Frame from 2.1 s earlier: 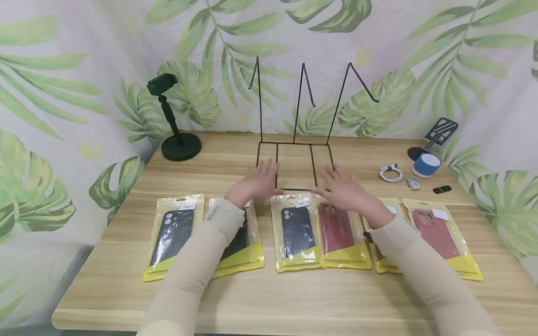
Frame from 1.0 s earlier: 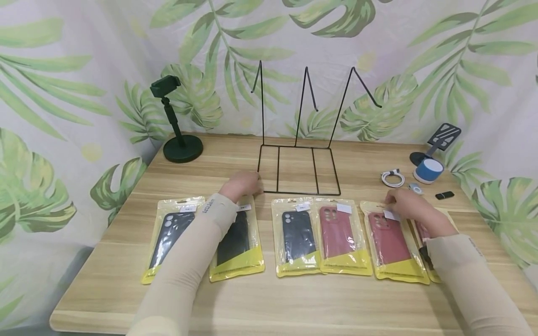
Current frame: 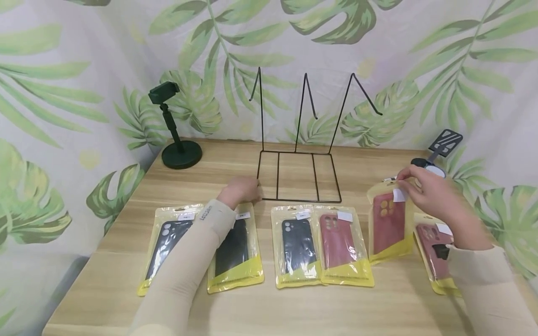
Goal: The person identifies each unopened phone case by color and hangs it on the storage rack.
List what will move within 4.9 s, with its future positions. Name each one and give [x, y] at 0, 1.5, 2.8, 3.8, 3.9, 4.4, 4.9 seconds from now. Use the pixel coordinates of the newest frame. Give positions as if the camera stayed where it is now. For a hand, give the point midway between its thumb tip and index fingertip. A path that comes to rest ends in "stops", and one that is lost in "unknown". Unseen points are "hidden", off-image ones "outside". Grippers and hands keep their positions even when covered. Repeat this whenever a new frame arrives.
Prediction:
red phone case in yellow pouch: [390, 221] [363, 145] [344, 110] stops
right hand: [386, 183] [380, 112] [354, 81] [352, 167] [347, 179] [335, 208] [336, 213]

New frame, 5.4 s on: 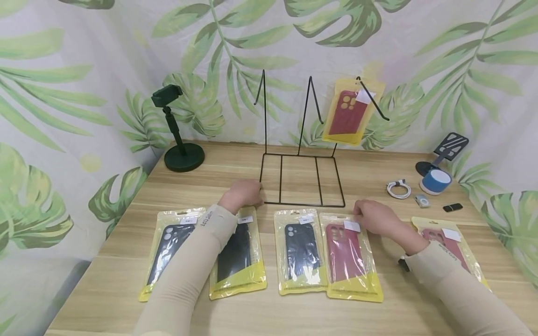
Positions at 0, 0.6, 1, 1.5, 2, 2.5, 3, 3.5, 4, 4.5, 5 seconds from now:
red phone case in yellow pouch: [349, 255] [354, 239] [355, 230] [356, 224] [360, 198] [370, 158] [370, 153] [365, 143] [358, 129] [353, 119] [349, 117]
right hand: [344, 216] [354, 194] [359, 189] [364, 186] [378, 165] [397, 125] [393, 119] [383, 109] [374, 97] [368, 89] [366, 87]

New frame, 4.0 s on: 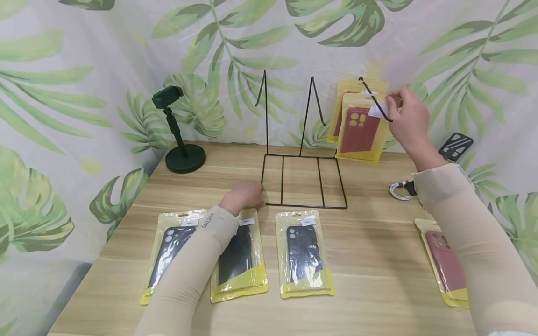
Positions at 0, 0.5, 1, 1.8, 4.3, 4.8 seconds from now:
red phone case in yellow pouch: [361, 130] [354, 120] [350, 117] [355, 118] stops
red phone case in yellow pouch: [446, 261] [446, 261] [446, 261] [446, 261] hidden [439, 245]
right hand: [377, 98] [371, 89] [369, 87] [391, 133] unknown

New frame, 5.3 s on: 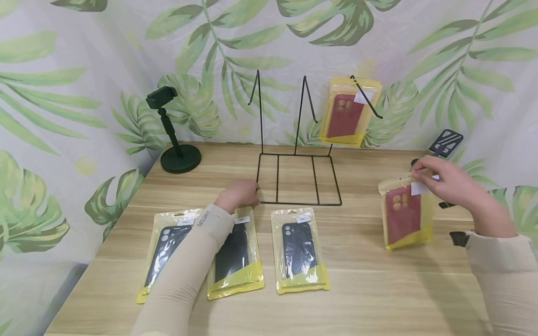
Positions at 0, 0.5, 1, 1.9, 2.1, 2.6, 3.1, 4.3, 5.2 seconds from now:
red phone case in yellow pouch: [404, 214] [376, 164] [366, 148] [355, 134] [352, 130] [348, 122] stops
left hand: [249, 197] [249, 197] [249, 197] [247, 198] [247, 199] [247, 199] [248, 198] [248, 197] [269, 203]
right hand: [400, 175] [388, 139] [381, 117] [365, 104] [362, 99] [357, 92] [356, 88] [326, 198] [326, 199]

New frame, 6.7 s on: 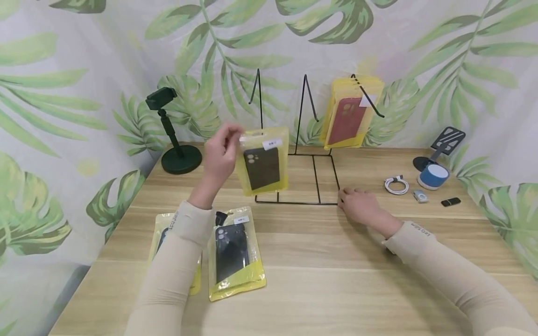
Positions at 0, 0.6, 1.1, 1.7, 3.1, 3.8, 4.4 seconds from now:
black phone case in yellow pouch: [263, 163] [258, 141] [254, 133] [258, 124] [258, 112] stops
left hand: [232, 132] [225, 102] [226, 97] [233, 91] [226, 96] [221, 189] [214, 208]

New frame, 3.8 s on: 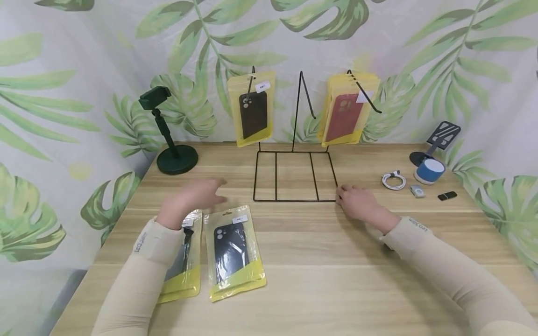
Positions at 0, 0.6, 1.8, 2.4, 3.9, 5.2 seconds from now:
black phone case in yellow pouch: [232, 251] [232, 251] [232, 241] [243, 218] [251, 140] [257, 117]
left hand: [218, 189] [211, 209] [214, 201] [220, 179] [226, 102] [231, 86]

